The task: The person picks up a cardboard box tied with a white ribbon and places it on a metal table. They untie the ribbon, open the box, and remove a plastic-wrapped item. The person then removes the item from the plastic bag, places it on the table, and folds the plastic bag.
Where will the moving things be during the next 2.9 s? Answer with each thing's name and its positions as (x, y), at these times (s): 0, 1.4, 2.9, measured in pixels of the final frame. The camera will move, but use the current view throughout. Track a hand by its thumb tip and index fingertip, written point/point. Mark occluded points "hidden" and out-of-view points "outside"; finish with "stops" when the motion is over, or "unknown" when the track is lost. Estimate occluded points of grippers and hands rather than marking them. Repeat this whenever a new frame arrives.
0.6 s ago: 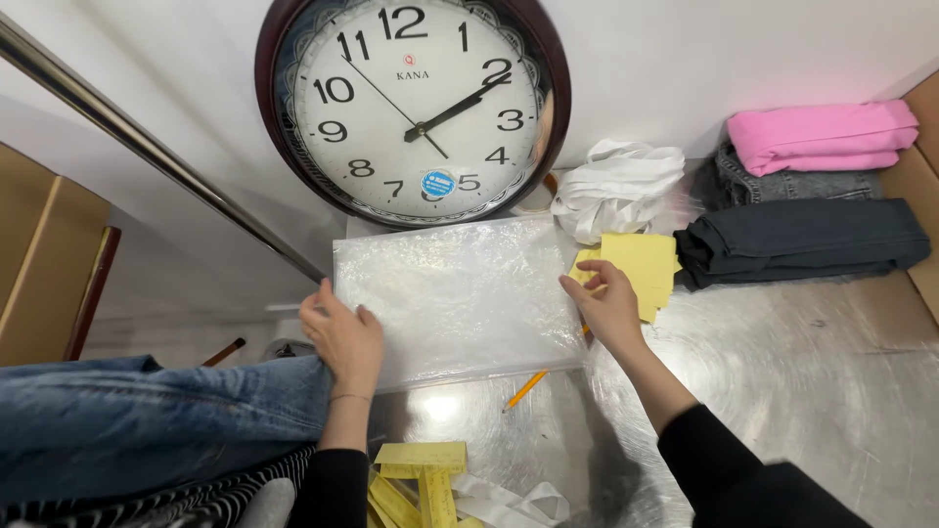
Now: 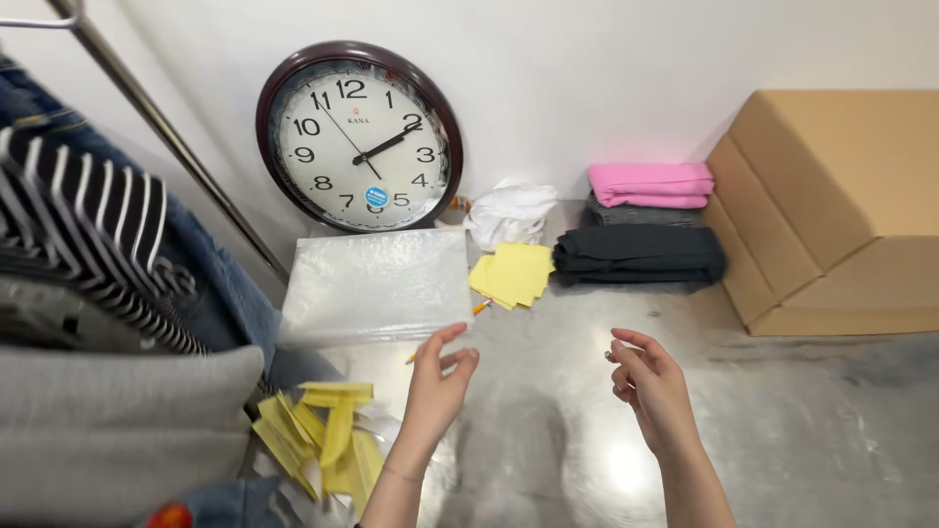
left hand: (470, 351)/(464, 327) outside unknown
right hand: (615, 345)/(612, 336) outside unknown

